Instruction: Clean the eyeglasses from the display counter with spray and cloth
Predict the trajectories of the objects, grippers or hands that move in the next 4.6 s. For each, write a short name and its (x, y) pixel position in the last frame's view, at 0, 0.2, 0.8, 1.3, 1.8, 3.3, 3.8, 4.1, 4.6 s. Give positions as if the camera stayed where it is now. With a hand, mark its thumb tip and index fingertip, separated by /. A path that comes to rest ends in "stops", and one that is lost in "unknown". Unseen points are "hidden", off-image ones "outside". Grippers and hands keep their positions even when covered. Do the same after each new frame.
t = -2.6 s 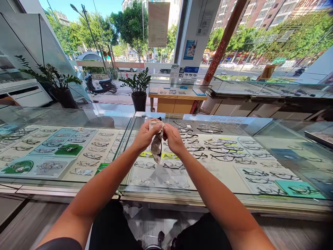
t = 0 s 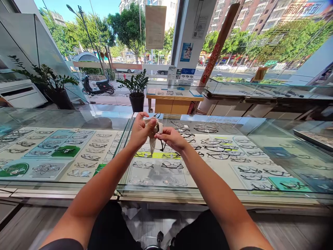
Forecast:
black half-rim eyeglasses: (159, 134) (160, 131) (180, 122) (175, 123) (173, 124) (164, 129) (162, 120) (171, 128) (171, 127)
beige cleaning cloth: (153, 135) (154, 133) (152, 155) stops
left hand: (156, 119)/(147, 117) (151, 114)/(144, 114) (157, 129)/(152, 127) (155, 137)/(151, 125) (155, 136)/(151, 125) (165, 137)/(161, 120) (161, 125)/(148, 115) (169, 136)/(156, 123) (169, 135)/(155, 123)
right hand: (157, 136)/(155, 136) (161, 133)/(160, 135) (183, 122)/(182, 127) (176, 123)/(175, 127) (173, 124)/(173, 128) (166, 132)/(169, 134) (150, 135)/(156, 141) (159, 123)/(158, 126) (158, 123)/(160, 125)

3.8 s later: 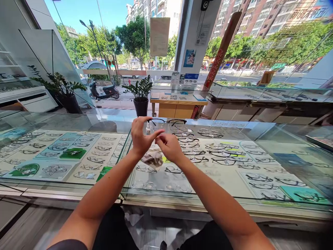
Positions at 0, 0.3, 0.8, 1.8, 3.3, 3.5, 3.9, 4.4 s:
black half-rim eyeglasses: (166, 124) (174, 132) (174, 132) (175, 132) (179, 135) stops
left hand: (164, 129)/(152, 120) (173, 140)/(159, 127) (172, 140)/(159, 128) (174, 141)/(160, 127) (178, 143)/(164, 130) (178, 143)/(165, 130) (179, 144)/(165, 130) (177, 142)/(163, 129)
right hand: (154, 139)/(159, 145) (163, 128)/(161, 130) (162, 127)/(163, 130) (158, 131)/(161, 133) (162, 129)/(164, 130) stops

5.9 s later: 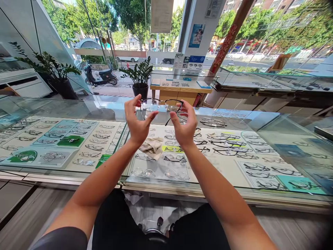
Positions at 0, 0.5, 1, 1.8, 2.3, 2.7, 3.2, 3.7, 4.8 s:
left hand: (158, 112)/(142, 96) (155, 111)/(144, 97) (146, 111)/(147, 100) (144, 111)/(148, 99) (143, 110)/(146, 98) (142, 108)/(147, 98) (142, 105)/(145, 98) (146, 107)/(148, 98) (143, 111)/(148, 97)
right hand: (170, 113)/(179, 100) (173, 112)/(182, 98) (177, 112)/(188, 96) (175, 112)/(188, 95) (175, 112)/(188, 95) (176, 112)/(188, 95) (174, 115)/(187, 98) stops

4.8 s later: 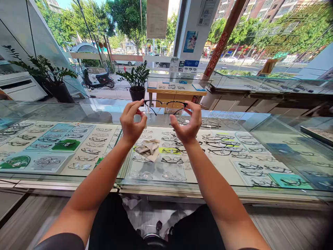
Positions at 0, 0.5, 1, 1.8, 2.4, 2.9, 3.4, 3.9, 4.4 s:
black half-rim eyeglasses: (164, 107) (164, 106) (165, 105) (161, 108) (160, 108) (160, 108) (158, 109) (162, 110) (159, 110)
left hand: (140, 114)/(145, 100) (140, 114)/(145, 100) (145, 115)/(145, 99) (155, 115)/(142, 100) (154, 114)/(140, 101) (154, 114)/(141, 101) (155, 117)/(143, 101) (158, 117)/(144, 101) (152, 114)/(141, 102)
right hand: (171, 117)/(183, 102) (171, 117)/(183, 102) (172, 115)/(182, 103) (168, 118)/(180, 104) (177, 113)/(176, 105) (180, 109)/(177, 107) (180, 108)/(178, 107) (181, 105)/(182, 109) (176, 108)/(176, 111)

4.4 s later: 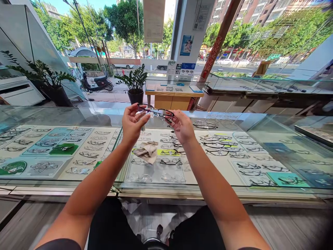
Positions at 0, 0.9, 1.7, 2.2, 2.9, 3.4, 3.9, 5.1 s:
black half-rim eyeglasses: (156, 112) (162, 126) (202, 120) (210, 134) stops
left hand: (149, 116)/(138, 105) (158, 127)/(154, 109) (154, 126)/(155, 122) (149, 126)/(156, 121) (150, 126)/(156, 123) (148, 127)/(158, 126) (147, 128)/(158, 126) (150, 130)/(160, 127)
right hand: (172, 110)/(173, 113) (162, 124)/(162, 126) (205, 114)/(204, 115) (215, 125)/(214, 127) (213, 123)/(213, 127) (212, 124)/(215, 128) (211, 126)/(208, 125) (204, 127)/(207, 126)

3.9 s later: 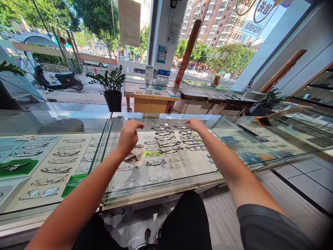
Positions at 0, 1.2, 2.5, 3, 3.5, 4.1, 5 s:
dark full-rim eyeglasses with tag: (182, 127) (181, 127) (147, 128) stops
left hand: (133, 132)/(143, 129) (135, 133)/(146, 130) (133, 131)/(138, 123) (137, 136)/(135, 118) (136, 138)/(136, 118) (140, 140)/(141, 123) (140, 128)/(132, 122)
right hand: (187, 126)/(184, 126) (182, 127)/(184, 127) (150, 129)/(146, 129) (149, 132)/(144, 131) stops

